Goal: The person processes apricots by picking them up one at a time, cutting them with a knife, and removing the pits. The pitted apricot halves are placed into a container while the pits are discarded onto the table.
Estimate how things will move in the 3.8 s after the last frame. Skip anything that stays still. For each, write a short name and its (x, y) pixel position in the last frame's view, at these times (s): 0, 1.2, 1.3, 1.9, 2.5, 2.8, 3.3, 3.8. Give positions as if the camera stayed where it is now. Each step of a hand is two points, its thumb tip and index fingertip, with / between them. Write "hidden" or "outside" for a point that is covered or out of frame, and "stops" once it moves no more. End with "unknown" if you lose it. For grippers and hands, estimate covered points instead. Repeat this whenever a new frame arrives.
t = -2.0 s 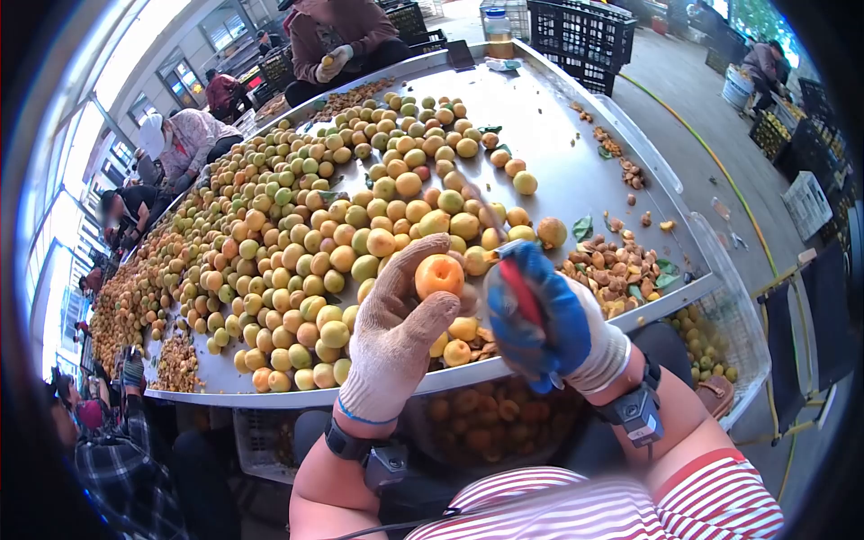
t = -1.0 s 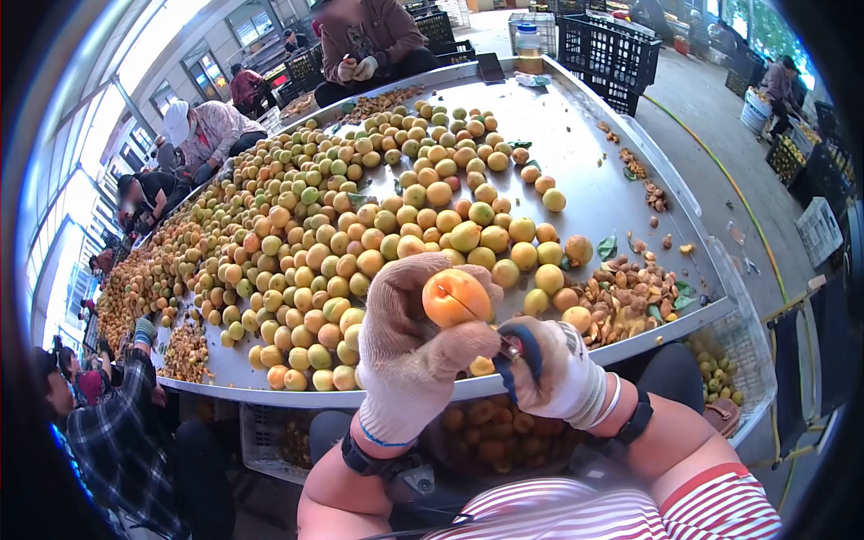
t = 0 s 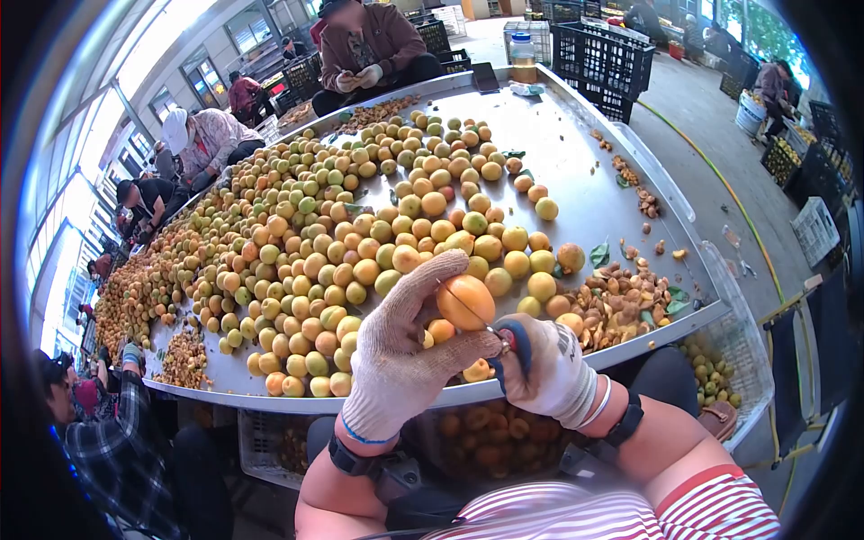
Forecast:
red-handled curved knife: (495, 333) (517, 286) (521, 285) (542, 266) (540, 268) (554, 256) (540, 266) (609, 220)
orange apricot: (464, 302) (497, 329) (503, 329) (468, 307) (473, 297) (486, 309) (501, 307) (520, 425)
left hand: (492, 340)/(458, 263) (506, 359)/(498, 291) (509, 358)/(502, 292) (462, 301)/(474, 272) (464, 280)/(475, 276) (481, 281)/(488, 288) (491, 294)/(498, 292) (528, 424)/(527, 400)
right hand: (496, 349)/(496, 324) (502, 316)/(490, 312) (509, 323)/(497, 321) (549, 282)/(512, 301) (533, 283)/(515, 288) (553, 266)/(525, 272) (530, 281)/(514, 281) (603, 216)/(571, 228)

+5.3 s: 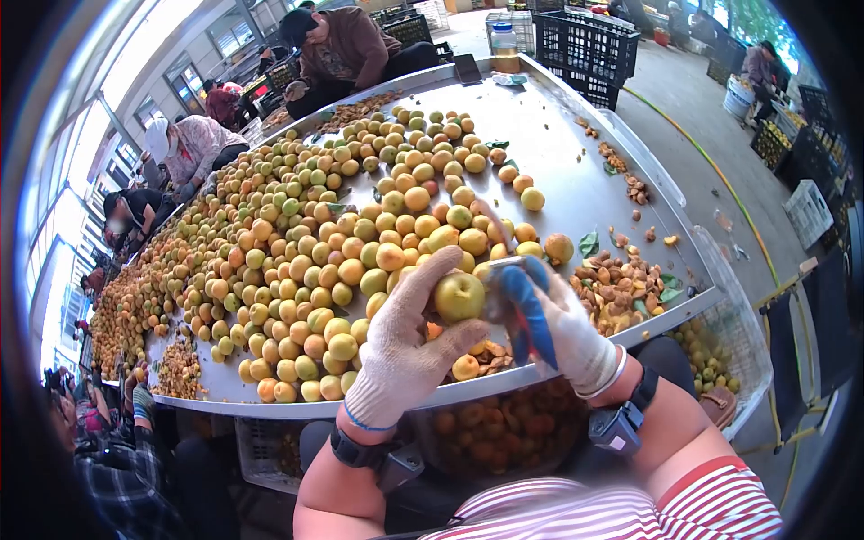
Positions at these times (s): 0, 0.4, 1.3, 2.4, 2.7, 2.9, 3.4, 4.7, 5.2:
red-handled curved knife: (510, 261) (514, 307) (491, 301) (471, 342) (476, 334) (483, 333) (486, 335) (515, 275) (546, 298)
yellow-green apricot: (459, 297) (462, 323) (462, 322) (422, 305) (444, 302) (448, 304) (448, 305) (472, 319) hidden
left hand: (486, 330)/(461, 263) (484, 354)/(461, 288) (478, 340)/(462, 288) (450, 343)/(418, 263) (432, 306)/(444, 270) (457, 332)/(430, 259) (478, 351)/(435, 262) (471, 329)/(452, 290) (472, 330)/(478, 328)
right hand: (510, 276)/(492, 278) (515, 320)/(494, 334) (503, 298)/(488, 333) (479, 365)/(479, 349) (477, 355)/(480, 328) (481, 356)/(484, 329) (482, 353)/(483, 339) (496, 310)/(482, 286) (499, 305)/(493, 297)

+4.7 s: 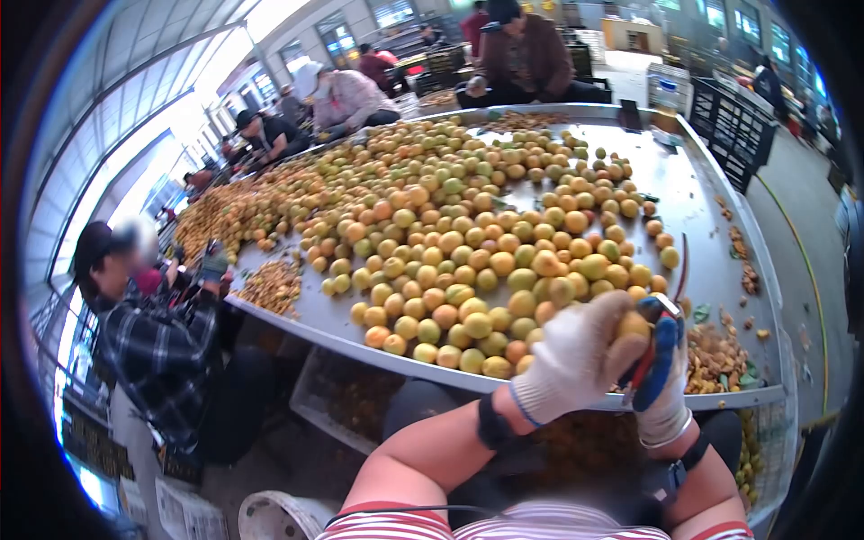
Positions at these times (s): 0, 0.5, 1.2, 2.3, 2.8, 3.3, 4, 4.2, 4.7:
red-handled curved knife: (671, 308) (682, 334) (649, 390) (784, 329) (780, 364) (743, 329) (704, 330) (678, 350) (771, 337)
yellow-green apricot: (632, 331) hidden hidden (626, 374) (640, 383) (636, 389) (637, 369) (637, 362) (638, 347)
left hand: (633, 337)/(626, 303) (629, 339)/(628, 342) (612, 344)/(614, 381) (631, 383)/(639, 345) (642, 396)/(655, 351) (636, 385)/(653, 345) (633, 389)/(643, 355) (631, 387)/(643, 342) (643, 362)/(649, 325)
right hand: (650, 330)/(644, 309) (649, 329)/(645, 321) (621, 382)/(634, 362) (753, 313)/(721, 363) (744, 321)/(707, 357) (708, 308)/(684, 326) (666, 310)/(656, 339) (644, 325)/(640, 327) (745, 302)/(719, 351)

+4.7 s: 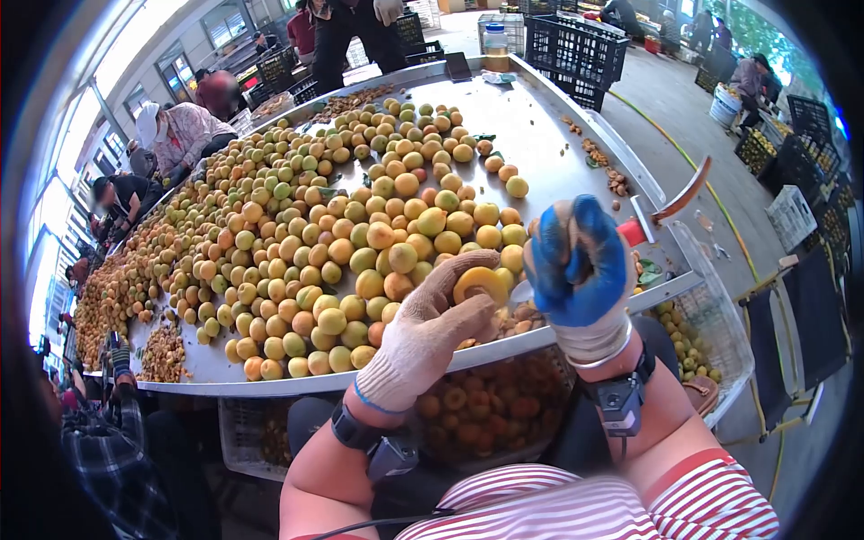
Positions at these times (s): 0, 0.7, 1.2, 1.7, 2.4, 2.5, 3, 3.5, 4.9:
red-handled curved knife: (644, 225) (656, 266) (624, 280) (593, 235) (562, 223) (556, 226) (498, 286) (536, 227) (495, 252)
yellow-green apricot: (481, 290) (509, 365) (507, 368) (487, 324) (489, 305) (486, 305) hidden hidden hidden
left hand: (490, 304)/(489, 262) (527, 398)/(527, 328) (514, 399)/(521, 323) (507, 344)/(501, 303) (510, 320)/(499, 293) (509, 319)/(498, 292) (518, 325)/(521, 285) (486, 315)/(474, 279) (438, 319)/(426, 291)
right hand: (590, 197)/(577, 264) (587, 279)/(561, 337) (537, 298)/(537, 343) (549, 218)/(529, 269) (524, 212)/(531, 245) (519, 217)/(525, 249) (470, 272)/(474, 280) (502, 220)/(493, 231) (484, 240)/(459, 240)

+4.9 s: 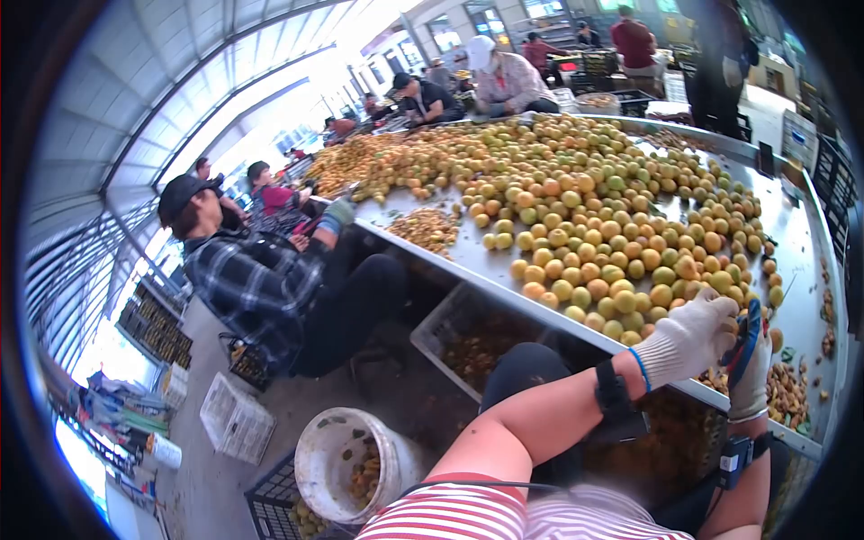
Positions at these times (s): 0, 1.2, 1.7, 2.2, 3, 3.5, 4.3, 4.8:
red-handled curved knife: (760, 324) (775, 352) (805, 338) hidden (823, 319) (793, 344) (804, 322) (822, 319)
yellow-green apricot: hidden hidden hidden (768, 343) (751, 346) (747, 341) (742, 334) (729, 329)
left hand: (724, 337)/(729, 315) (735, 396)/(738, 356) (762, 352)/(766, 330) (772, 355)/(779, 333) (753, 349)/(759, 336) (748, 348)/(761, 325) (741, 350)/(753, 324) (729, 341)/(739, 315)
right hand: (760, 311)/(746, 302) (757, 346)/(751, 346) (796, 323)/(790, 323) unknown

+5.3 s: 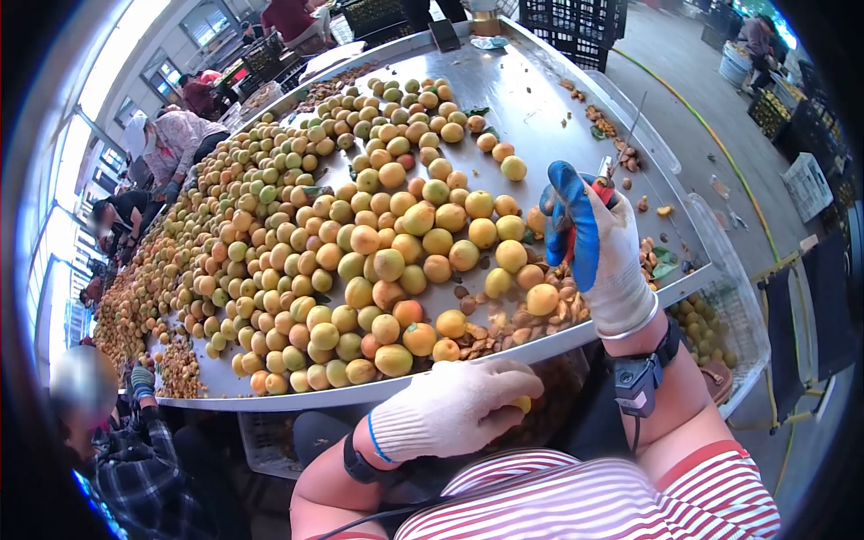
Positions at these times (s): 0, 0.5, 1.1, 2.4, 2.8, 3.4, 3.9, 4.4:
red-handled curved knife: (606, 180) (543, 174) (558, 167) (496, 268) (469, 285) (470, 280) (480, 245) (502, 228)
yellow apricot: hidden hidden (470, 288) (431, 293) (411, 300) (424, 293) (420, 272) (442, 286)
left hand: (515, 407)/(532, 381) (415, 229)/(408, 196) (456, 271)/(456, 255) (441, 321)/(440, 239) (423, 333)/(413, 254) (440, 314)/(412, 255) (416, 294)/(419, 233) (446, 327)/(415, 257)
right hand: (560, 166)/(552, 208) (527, 194)/(528, 195) (547, 176)/(542, 185) (502, 288)/(484, 305) (467, 304)/(452, 319) (464, 300)/(452, 298) (500, 232)/(483, 291) (470, 276)/(467, 247)

